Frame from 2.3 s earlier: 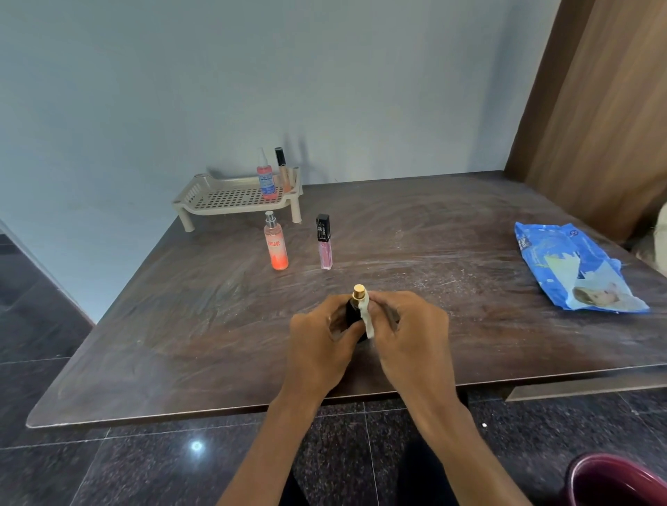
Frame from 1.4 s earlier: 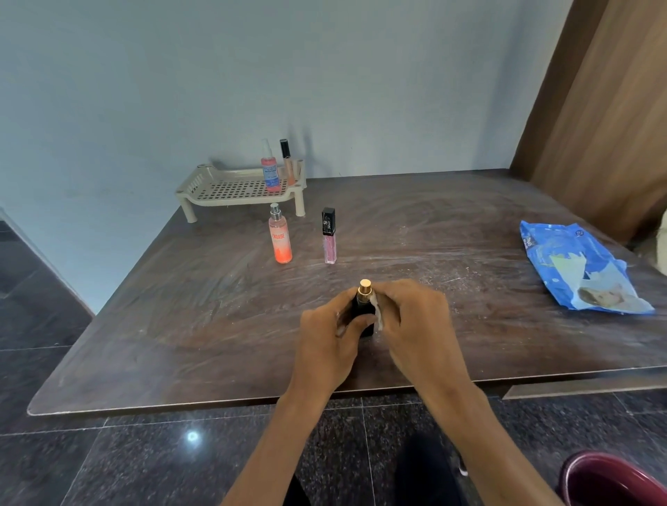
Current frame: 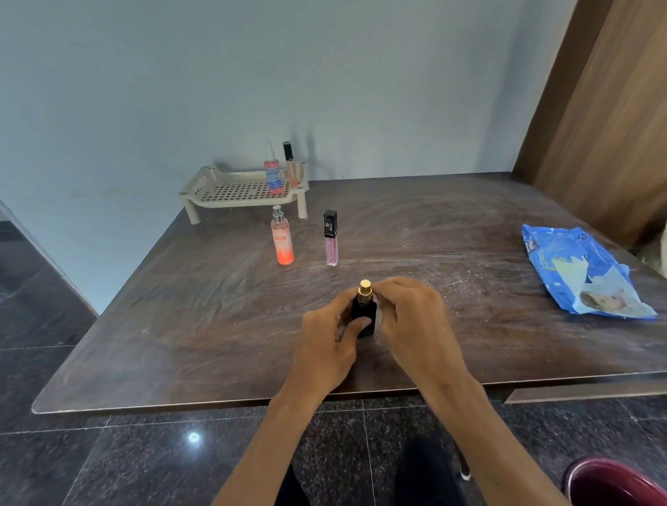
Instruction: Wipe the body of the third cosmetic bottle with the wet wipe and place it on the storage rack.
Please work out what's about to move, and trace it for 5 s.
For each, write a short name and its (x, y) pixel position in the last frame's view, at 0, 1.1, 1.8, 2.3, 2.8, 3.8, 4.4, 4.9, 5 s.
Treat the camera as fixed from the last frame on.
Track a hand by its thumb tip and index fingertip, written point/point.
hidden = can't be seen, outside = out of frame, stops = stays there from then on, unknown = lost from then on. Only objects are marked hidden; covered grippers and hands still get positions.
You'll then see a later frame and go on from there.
white wet wipe: (377, 312) (382, 333) (382, 328) (387, 315) (381, 315) (376, 296) (375, 283) (381, 300) (379, 302)
left hand: (363, 316)/(369, 284) (356, 313)/(359, 274) (373, 324)/(369, 283) (362, 315)/(372, 282) (363, 314)/(374, 284) (365, 312)/(375, 282) (366, 314)/(374, 286) (375, 318)/(382, 289) (374, 320)/(379, 293)
right hand: (380, 295)/(366, 295) (388, 323)/(377, 307) (386, 317)/(378, 301) (393, 304)/(380, 298) (387, 319)/(376, 301) (384, 286)/(379, 269) (378, 270)/(370, 261) (384, 289)/(375, 276) (383, 293)/(373, 279)

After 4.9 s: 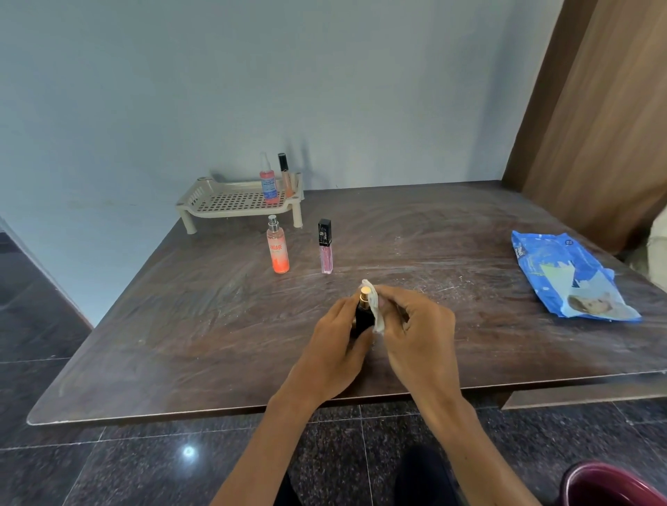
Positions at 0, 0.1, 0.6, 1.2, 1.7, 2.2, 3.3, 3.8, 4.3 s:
black perfume bottle with gold sprayer: (363, 315) (361, 316) (369, 315) (368, 316) (358, 310) (348, 298) (331, 302) (332, 302) (345, 308)
white wet wipe: (374, 306) (372, 308) (376, 298) (379, 304) (394, 329) (374, 343) (361, 348) (359, 333) (360, 311)
left hand: (369, 324)/(375, 296) (368, 326)/(373, 299) (365, 321)/(376, 297) (362, 321)/(370, 286) (358, 314)/(359, 290) (356, 297)/(346, 284) (333, 306)/(330, 291) (336, 305)/(333, 289) (350, 315)/(349, 284)
right hand: (376, 296)/(367, 282) (376, 300)/(366, 286) (379, 289)/(368, 280) (379, 292)/(365, 289) (399, 315)/(387, 306) (379, 326)/(370, 315) (363, 333)/(353, 326) (362, 315)/(354, 303) (360, 296)/(350, 281)

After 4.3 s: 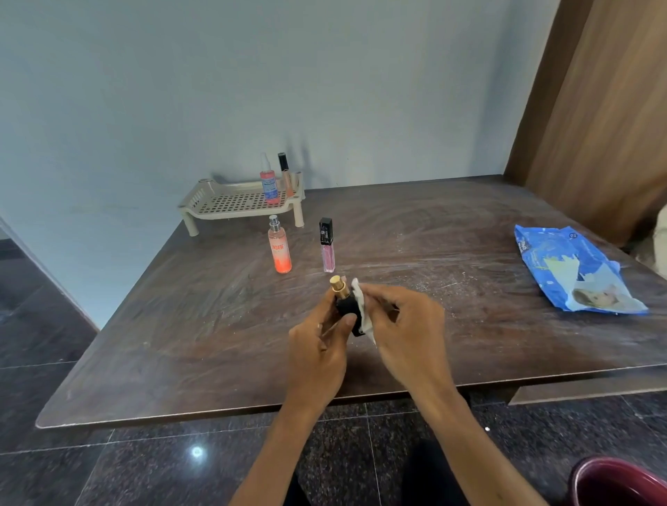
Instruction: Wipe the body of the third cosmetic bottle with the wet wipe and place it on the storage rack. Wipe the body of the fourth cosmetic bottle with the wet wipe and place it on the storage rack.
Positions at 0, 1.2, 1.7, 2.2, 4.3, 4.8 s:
black perfume bottle with gold sprayer: (348, 307) (299, 298) (232, 242) hidden (251, 182) (251, 182)
white wet wipe: (363, 309) (381, 322) (369, 325) hidden hidden (376, 318)
left hand: (353, 313)/(351, 283) (285, 287)/(306, 276) (224, 233)/(240, 222) unknown
right hand: (363, 294)/(352, 280) (387, 306)/(381, 293) (372, 329)/(365, 312) unknown

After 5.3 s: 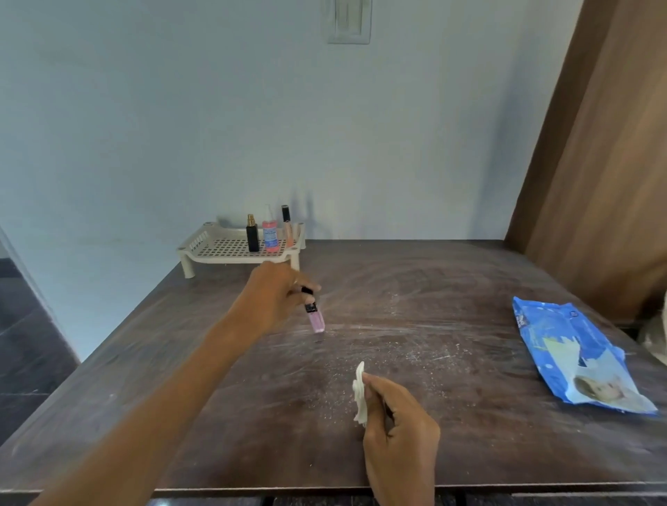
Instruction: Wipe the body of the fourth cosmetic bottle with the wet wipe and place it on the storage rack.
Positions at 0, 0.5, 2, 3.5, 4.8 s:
pink lip gloss with black cap: (313, 311) (327, 374) (349, 405) (345, 400) (333, 402)
white wet wipe: (360, 394) (395, 397) (360, 391) (366, 391) (339, 392)
left hand: (309, 298)/(315, 286) (295, 387)/(292, 365) (321, 421)/(316, 396) (316, 416)/(314, 390) (317, 416)/(313, 399)
right hand: (368, 386)/(361, 375) (406, 385)/(406, 375) (368, 408)/(359, 395) (369, 400)/(364, 384) (348, 416)/(335, 396)

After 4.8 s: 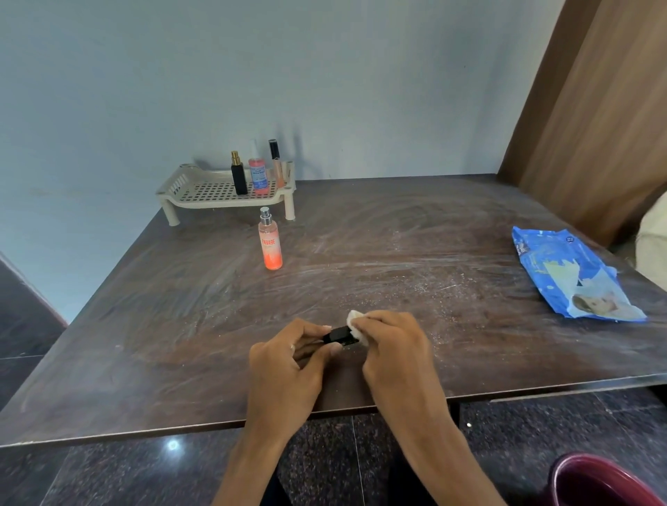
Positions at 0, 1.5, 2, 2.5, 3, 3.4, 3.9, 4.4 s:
pink lip gloss with black cap: (347, 335) (352, 329) (320, 335) (327, 335) (338, 336) (340, 335) (347, 333) (354, 333)
white wet wipe: (355, 324) (390, 324) (331, 331) (341, 332) (352, 330) (347, 323) (360, 326) (383, 324)
left hand: (338, 347)/(333, 331) (326, 330)/(306, 314) (327, 340)/(306, 347) (328, 338)/(300, 355) (330, 340)/(302, 357) (328, 339)/(304, 355) (327, 338)/(298, 354) (329, 338)/(298, 351)
right hand: (366, 345)/(352, 327) (400, 336)/(388, 336) (341, 350)/(326, 335) (355, 358)/(339, 334) (373, 356)/(353, 328) (371, 349)/(348, 326) (370, 333)/(357, 332) (388, 329)/(380, 327)

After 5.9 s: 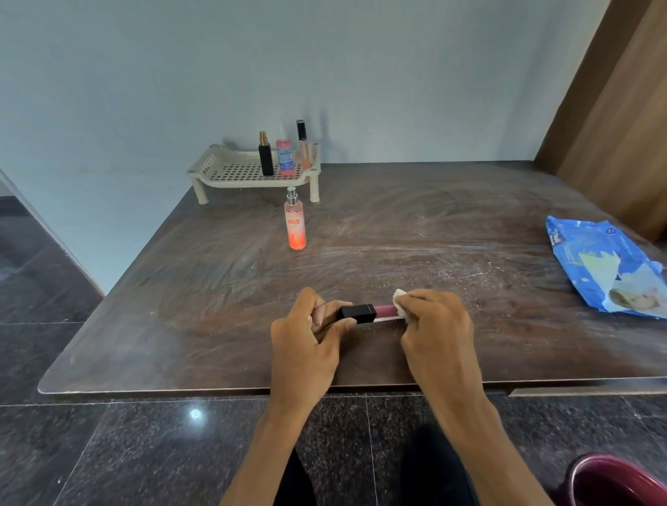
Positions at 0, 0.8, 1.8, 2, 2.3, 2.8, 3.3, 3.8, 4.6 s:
pink lip gloss with black cap: (373, 313) (357, 314) (365, 307) (372, 311) (344, 313) (345, 312) (366, 313) (369, 313) (356, 313)
white wet wipe: (399, 303) (366, 304) (390, 312) (398, 312) (357, 312) (358, 308) (389, 304) (399, 305) (366, 307)
left hand: (352, 316)/(320, 329) (350, 315)/(320, 330) (350, 297)/(321, 287) (353, 320)/(342, 295) (348, 325)/(332, 318) (350, 314)/(318, 327) (352, 315)/(316, 330) (348, 317)/(314, 329) (347, 317)/(312, 332)
right hand: (409, 311)/(400, 315) (380, 322)/(365, 304) (397, 312)/(388, 303) (408, 312)/(395, 306) (365, 322)/(354, 310) (372, 321)/(356, 312) (404, 320)/(388, 322) (414, 317)/(401, 319) (387, 330)/(363, 304)

